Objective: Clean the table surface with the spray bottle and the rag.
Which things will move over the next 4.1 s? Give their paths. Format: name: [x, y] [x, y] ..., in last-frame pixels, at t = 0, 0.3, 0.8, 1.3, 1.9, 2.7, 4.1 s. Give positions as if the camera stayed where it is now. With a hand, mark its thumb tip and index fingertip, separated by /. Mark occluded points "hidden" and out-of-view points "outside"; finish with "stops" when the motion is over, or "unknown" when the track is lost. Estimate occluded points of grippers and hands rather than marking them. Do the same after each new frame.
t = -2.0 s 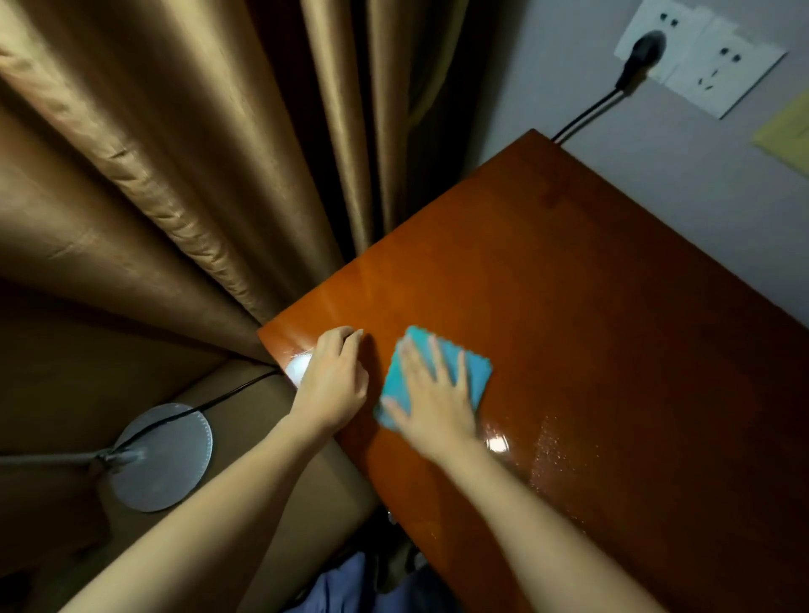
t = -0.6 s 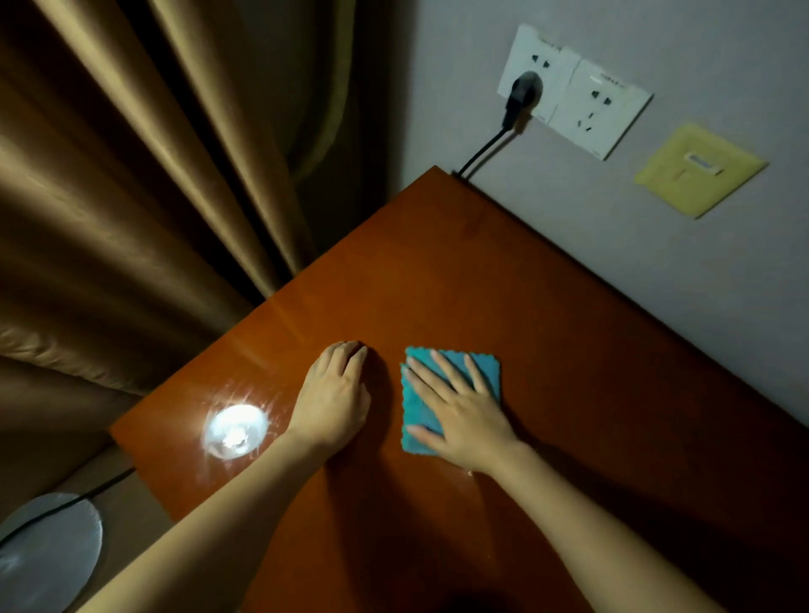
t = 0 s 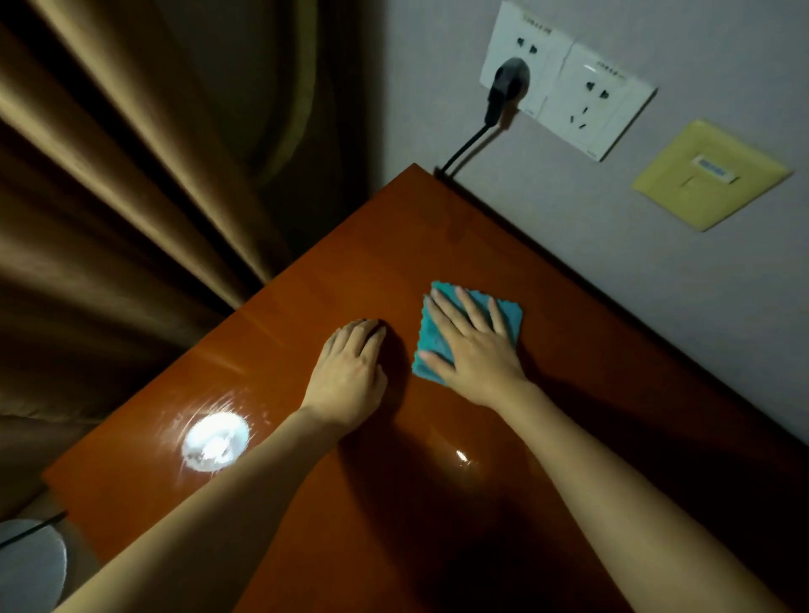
turquoise cleaning rag: [466, 336] [577, 328] [592, 377] [525, 390] [549, 421] [606, 588] outside
left hand: [377, 364]/[379, 323] [415, 340]/[412, 295] [437, 347]/[438, 300] [445, 374]/[447, 325] [463, 416]/[469, 366] [440, 472]/[451, 417] [308, 563]/[334, 510]
right hand: [419, 348]/[431, 291] [529, 305]/[561, 275] [540, 370]/[581, 331] [494, 395]/[524, 345] [502, 426]/[533, 366] [552, 564]/[594, 495] outside/[519, 609]

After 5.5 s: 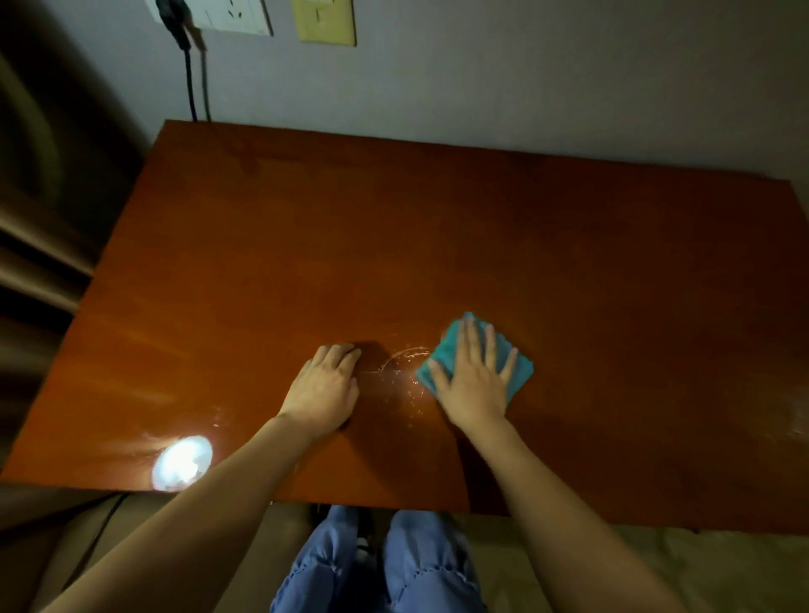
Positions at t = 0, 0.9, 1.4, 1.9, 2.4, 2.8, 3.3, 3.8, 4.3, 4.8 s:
turquoise cleaning rag: [474, 369] [499, 365] [472, 285] [489, 219] [548, 213] [466, 193] [507, 173] [565, 210] [550, 327] [508, 346]
left hand: [360, 366]/[360, 334] [398, 312]/[395, 280] [409, 282]/[401, 252] [412, 259]/[403, 229] [419, 234]/[409, 207] [423, 232]/[414, 206] [444, 224]/[429, 195] [448, 237]/[431, 208] [451, 285]/[434, 252] [447, 350]/[432, 310]
right hand: [420, 364]/[452, 322] [460, 378]/[462, 334] [439, 302]/[447, 261] [451, 210]/[472, 183] [508, 210]/[523, 183] [439, 206]/[441, 173] [473, 169]/[490, 140] [527, 210]/[531, 183] [523, 347]/[508, 305] [477, 364]/[478, 322]

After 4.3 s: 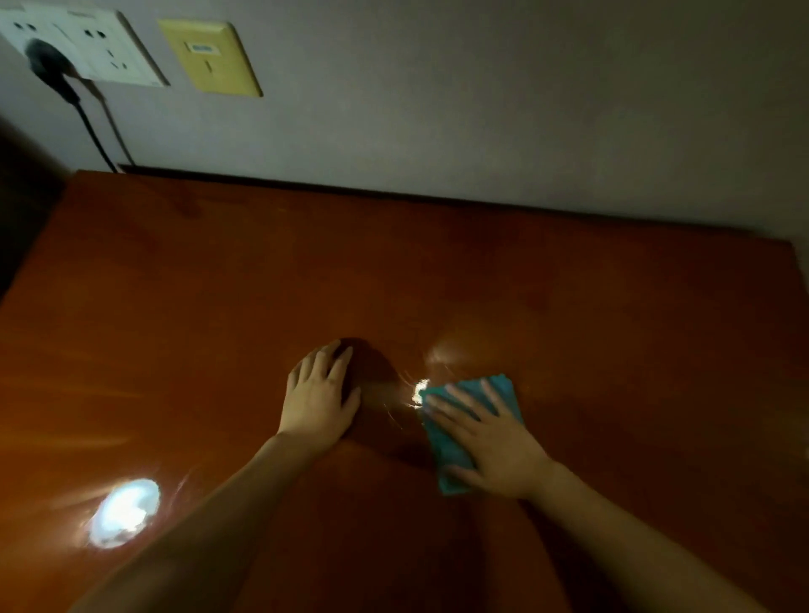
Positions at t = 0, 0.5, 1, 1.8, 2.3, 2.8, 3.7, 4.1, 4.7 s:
turquoise cleaning rag: [474, 432] [419, 458] [465, 487] [480, 592] [560, 492] [589, 446] [510, 312] [590, 309] [597, 276]
left hand: [361, 378]/[347, 335] [345, 461]/[335, 409] [315, 558]/[310, 496] [401, 575]/[388, 510] [428, 506]/[417, 451] [453, 433]/[436, 384] [447, 372]/[425, 330] [476, 331]/[454, 292] [489, 308]/[464, 273]
right hand: [438, 457]/[432, 398] [377, 483]/[391, 422] [413, 469]/[451, 420] [426, 595]/[448, 520] [500, 484]/[526, 419] [538, 449]/[549, 395] [465, 322]/[478, 274] [544, 306]/[557, 263] [553, 268]/[568, 229]

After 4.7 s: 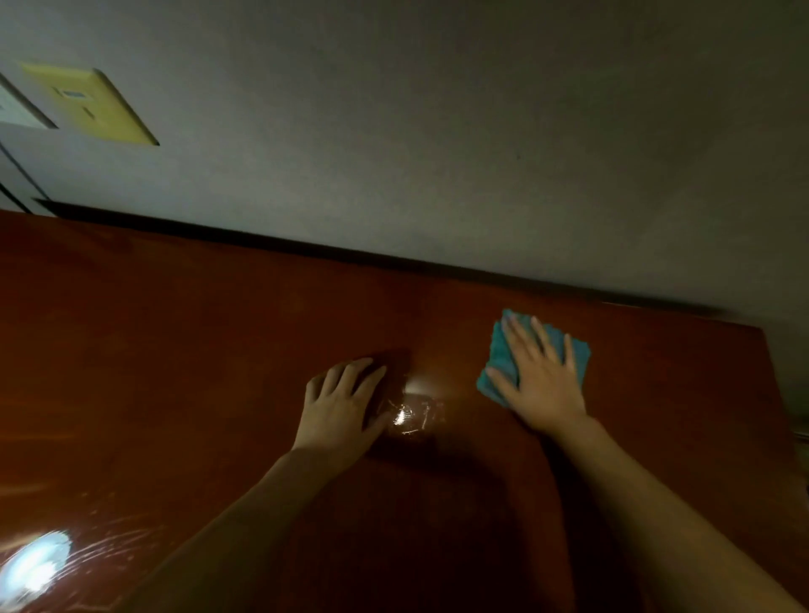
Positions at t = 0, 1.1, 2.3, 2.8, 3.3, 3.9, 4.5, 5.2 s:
turquoise cleaning rag: [533, 364] [488, 399] [552, 507] outside outside outside outside [593, 543]
left hand: [398, 401]/[382, 351] [413, 430]/[396, 379] [412, 580]/[402, 508] outside/[372, 608] outside outside outside outside/[470, 570]
right hand: [484, 352]/[506, 304] [440, 408]/[451, 349] [495, 486]/[531, 433] outside/[586, 601] outside outside outside/[529, 588] [525, 533]/[551, 470]

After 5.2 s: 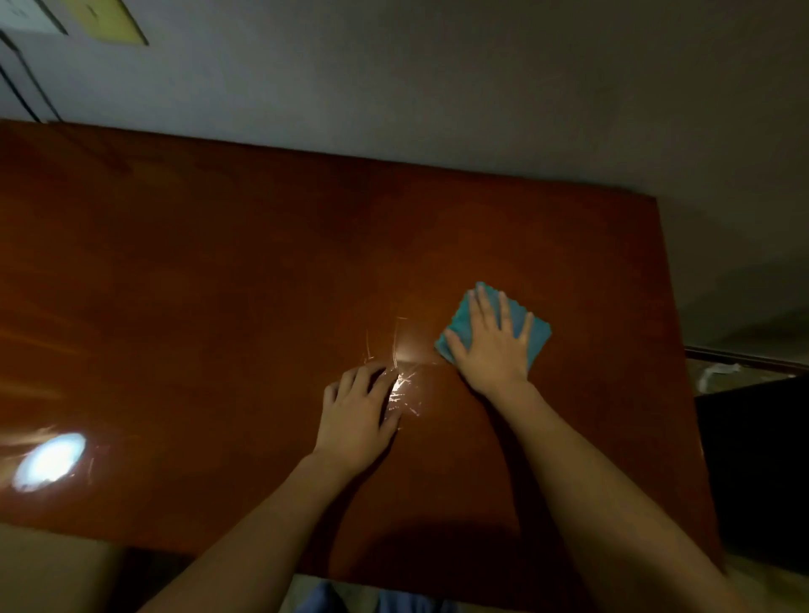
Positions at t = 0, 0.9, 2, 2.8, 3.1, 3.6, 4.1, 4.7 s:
turquoise cleaning rag: [493, 336] [503, 308] [578, 222] [577, 267] [536, 357] [576, 333] [640, 456] [533, 549]
left hand: [402, 398]/[394, 354] [447, 315]/[434, 277] [461, 248]/[452, 215] [469, 294]/[458, 260] [457, 329]/[445, 293] [456, 375]/[441, 330] [469, 429]/[453, 378] [468, 516]/[450, 454]
right hand: [440, 330]/[464, 289] [460, 311]/[469, 271] [536, 208]/[561, 184] [530, 261]/[553, 231] [496, 364]/[499, 325] [519, 328]/[546, 289] [589, 456]/[596, 403] [485, 557]/[501, 494]

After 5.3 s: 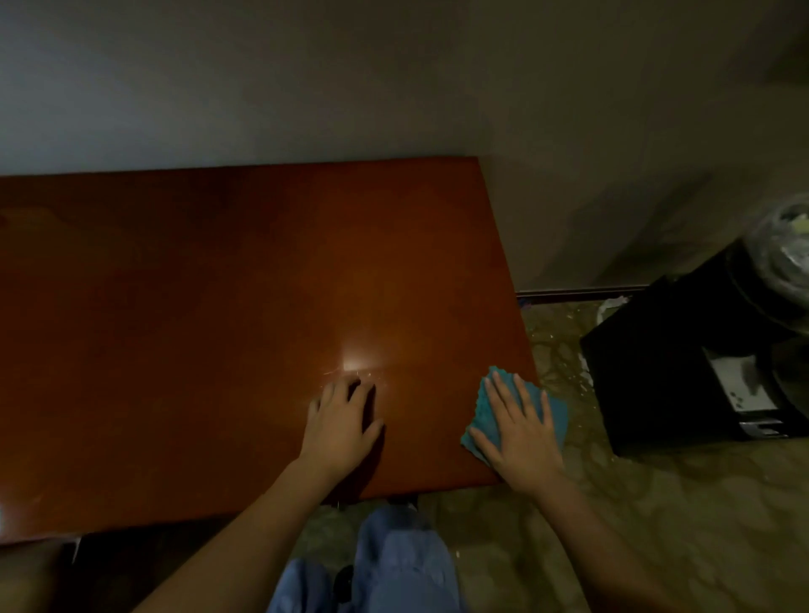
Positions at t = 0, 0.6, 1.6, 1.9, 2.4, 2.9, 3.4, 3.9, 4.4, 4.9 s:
turquoise cleaning rag: [516, 423] [483, 254] [377, 180] [304, 184] [35, 195] outside outside [67, 207] [328, 197] [466, 195]
left hand: [384, 409]/[370, 367] [376, 256]/[362, 231] [292, 209]/[276, 185] [204, 215]/[188, 190] outside outside outside [18, 258]/outside [252, 240]/[235, 220] [365, 234]/[348, 212]
right hand: [471, 419]/[490, 388] [451, 249]/[471, 223] [340, 175]/[362, 153] [260, 181]/[284, 156] outside/[10, 170] outside outside [31, 214]/[44, 183] [293, 196]/[306, 169] [438, 191]/[452, 169]

